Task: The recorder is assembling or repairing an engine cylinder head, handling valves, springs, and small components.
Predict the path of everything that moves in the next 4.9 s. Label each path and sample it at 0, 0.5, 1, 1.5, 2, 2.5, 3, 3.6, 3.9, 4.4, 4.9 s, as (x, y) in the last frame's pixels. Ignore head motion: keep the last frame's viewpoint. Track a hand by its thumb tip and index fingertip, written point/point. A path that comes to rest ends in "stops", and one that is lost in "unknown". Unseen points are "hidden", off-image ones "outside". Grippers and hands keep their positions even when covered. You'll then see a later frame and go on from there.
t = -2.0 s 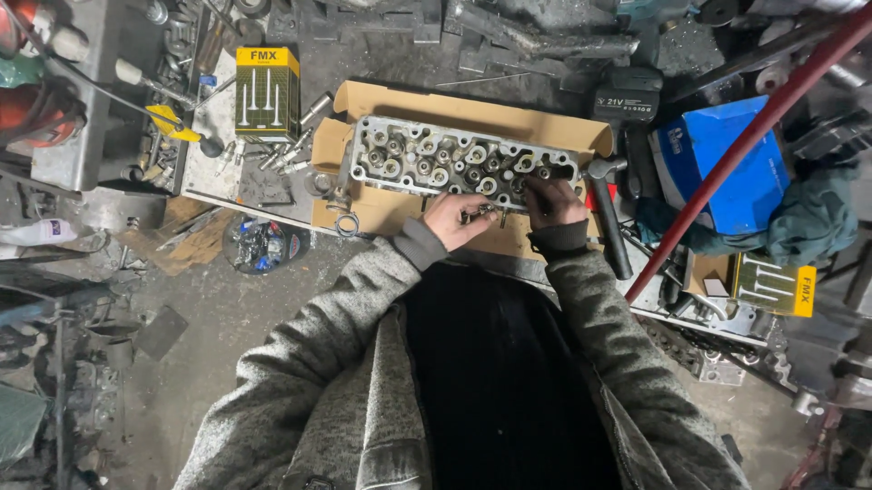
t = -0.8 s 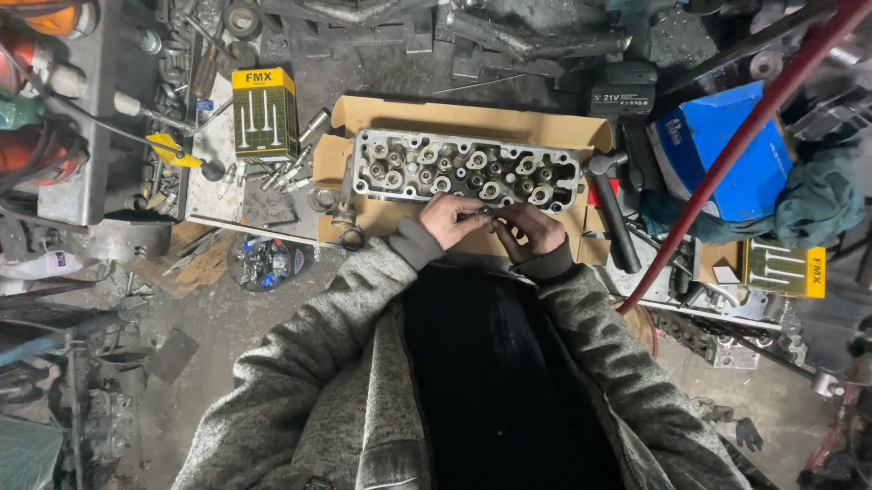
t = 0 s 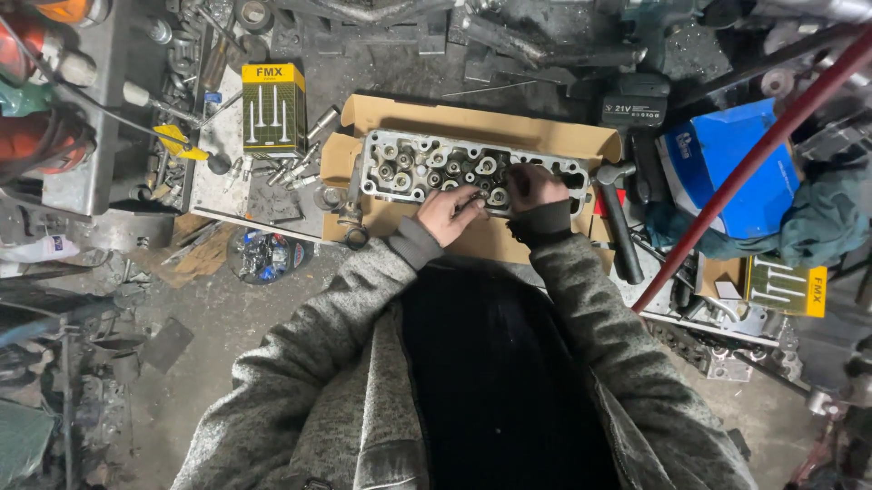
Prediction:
left hand: (483, 205)/(481, 192) (477, 205)/(477, 193) (483, 206)/(485, 204) (481, 209)/(488, 212) (481, 208)/(480, 215) (475, 206)/(479, 210) (467, 196)/(478, 198) (466, 192)/(473, 191) (466, 192)/(473, 189) (478, 219)/(481, 209) (471, 231)/(475, 227)
right hand: (511, 176)/(514, 169) (505, 182)/(508, 170) (493, 208)/(491, 194) (494, 207)/(494, 196) (493, 209)/(495, 199) (487, 210)/(492, 201) (496, 193)/(497, 186) (498, 192)/(497, 179) (515, 194)/(516, 185) (487, 221)/(493, 207) (482, 228)/(480, 218)

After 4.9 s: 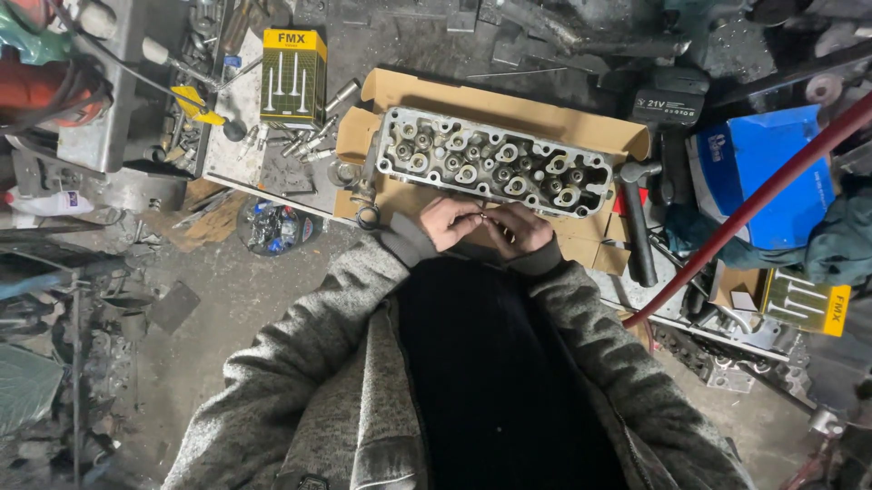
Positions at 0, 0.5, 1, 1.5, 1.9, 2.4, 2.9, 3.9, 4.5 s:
left hand: (477, 223)/(482, 219) (474, 241)/(478, 237) (473, 250)/(472, 250) (479, 242)/(477, 242) (454, 200)/(463, 194) (431, 197)/(440, 191) (434, 202)/(442, 194) (448, 212)/(455, 203) (448, 211)/(456, 200)
right hand: (489, 221)/(488, 211) (487, 239)/(488, 225) (486, 249)/(486, 238) (490, 245)/(490, 233) (484, 168)/(489, 157) (489, 153)/(492, 147) (486, 161)/(488, 153) (460, 216)/(457, 209) (472, 170)/(477, 163)

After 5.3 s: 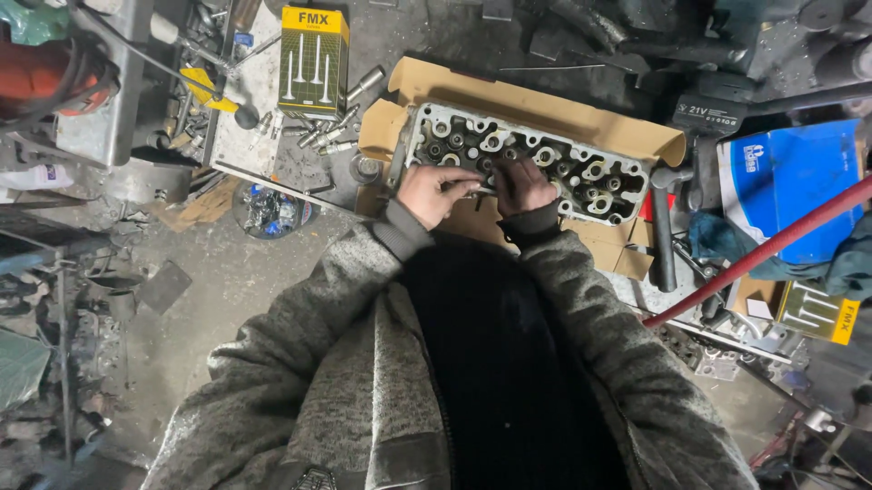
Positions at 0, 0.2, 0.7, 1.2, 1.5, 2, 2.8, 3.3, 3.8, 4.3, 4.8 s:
short metal pick tool: (467, 189) (452, 187) (454, 190) hidden hidden hidden (361, 155) (369, 162) (471, 192) (581, 223) (604, 205)
left hand: (475, 186)/(478, 181) (478, 170)/(484, 163) (476, 172)/(482, 158) (456, 206)/(465, 192) (456, 217)/(463, 206) (420, 194)/(424, 188) (406, 138)/(404, 134) (413, 147)/(415, 135) (454, 156)/(469, 151) (531, 206)/(527, 222) (539, 182)/(542, 160)
right hand: (497, 170)/(498, 163) (509, 178)/(511, 171) (493, 197)/(497, 182) (471, 208)/(470, 199) (473, 208)/(470, 203) (443, 131)/(449, 125) (446, 136)/(450, 122) (471, 181)/(474, 173) (456, 219)/(461, 194) (578, 226)/(567, 215) (583, 195)/(583, 189)

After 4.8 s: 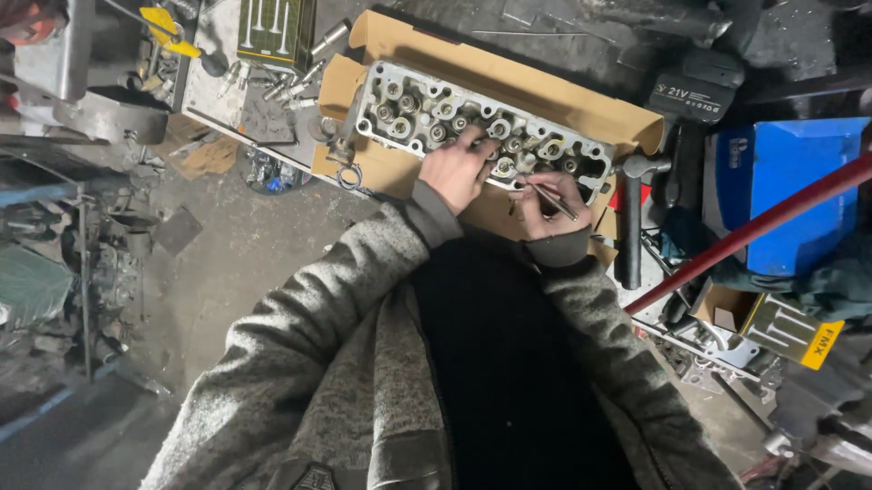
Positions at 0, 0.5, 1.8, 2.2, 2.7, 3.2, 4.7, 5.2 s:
short metal pick tool: (550, 199) (518, 181) (541, 222) (536, 203) (548, 197) (528, 208) hidden hidden
dark teal rag: (834, 289) (834, 289) (834, 289) (834, 289) (834, 289) (834, 289) (834, 289) (854, 282)
left hand: (490, 168)/(494, 144) (477, 168)/(484, 145) (480, 166)/(491, 149) (477, 165)/(486, 145) (485, 181)/(491, 164) (434, 169)/(433, 165) (485, 209)/(493, 198) (708, 298)/(811, 272)
right hand: (528, 187)/(531, 180) (507, 171)/(512, 162) (521, 204)/(520, 195) (523, 194)/(523, 178) (572, 204)/(564, 194) (519, 208)/(519, 202) (736, 291)/(730, 290) (800, 305)/(806, 292)

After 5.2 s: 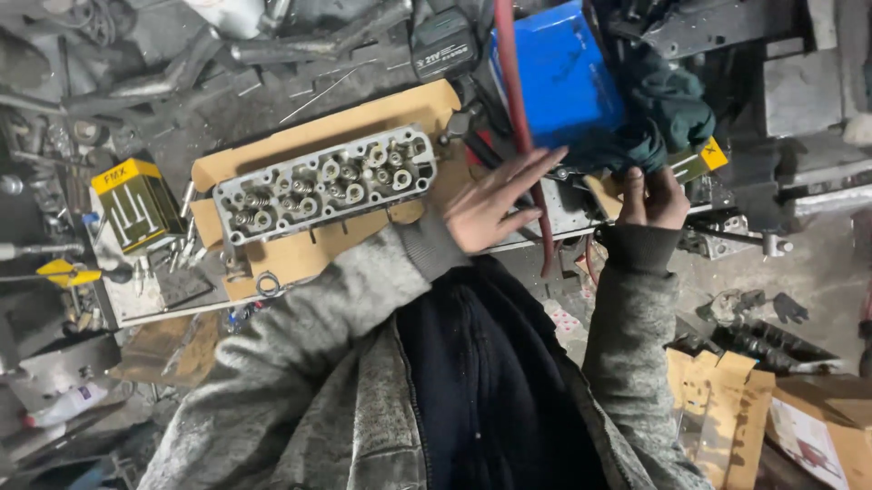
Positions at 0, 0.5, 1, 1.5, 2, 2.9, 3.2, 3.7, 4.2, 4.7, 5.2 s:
long thin metal rod: (324, 91) (324, 91) (324, 91) (324, 91) (322, 115) (353, 200) (310, 232) (314, 248) (316, 237) (277, 251) (331, 161)
dark teal rag: (661, 116) (668, 125) (648, 123) (642, 148) stops
left hand: (538, 213)/(557, 149) (630, 170)/(621, 161) (555, 211)/(572, 194) (265, 118)/(265, 116) (290, 142)/(284, 130) (231, 315)/(232, 299) (216, 322)/(221, 310) (228, 323)/(233, 314) (232, 329)/(242, 320) (214, 326)/(219, 316) unknown
right hand: (634, 163)/(634, 149) (670, 180)/(664, 166) (641, 166)/(650, 162) (583, 160)/(582, 149) (417, 177)/(418, 164) (322, 215)/(314, 223) (301, 234)/(297, 244) (285, 260)/(286, 264) (280, 254)/(282, 258) (276, 254)/(265, 249) (288, 201)/(272, 201)

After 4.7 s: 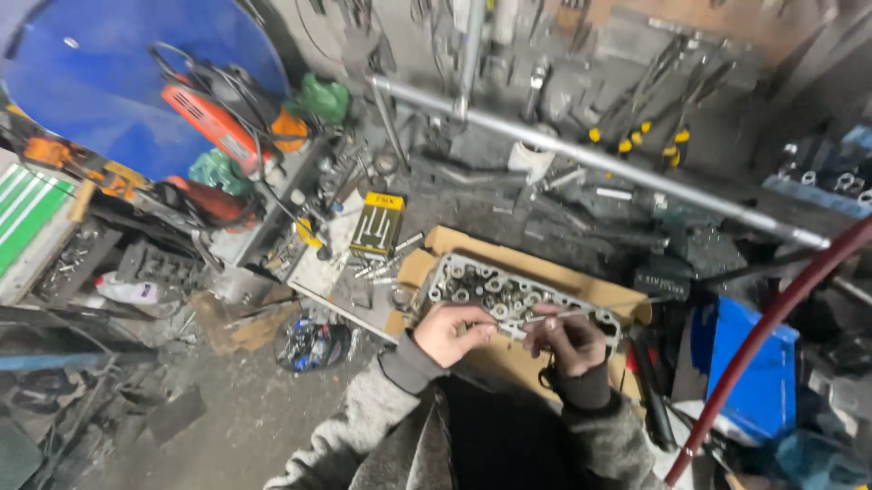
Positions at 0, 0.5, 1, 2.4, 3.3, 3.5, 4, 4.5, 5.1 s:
long thin metal rod: (552, 317) (597, 293) (564, 196) (485, 75) (504, 123) (519, 139) (493, 271) (492, 289) hidden
steel valve spring compressor lever: (474, 34) (474, 34) (474, 34) (193, 130) (421, 201) (421, 136) (427, 274) (431, 307) (501, 308)
left hand: (492, 329)/(495, 325) outside outside/(398, 7) (363, 5)/outside (411, 229)/(402, 201) (463, 217)/(423, 132) (458, 231)/(464, 215) (420, 241)/(425, 220) (454, 269)/(452, 242)
right hand: (555, 319)/(541, 310) (553, 290)/(539, 281) (519, 156)/(494, 148) (457, 78)/(464, 29) (482, 118)/(485, 111) (504, 137)/(498, 109) (465, 264)/(468, 239) (464, 264)/(469, 240) (462, 269)/(465, 255)

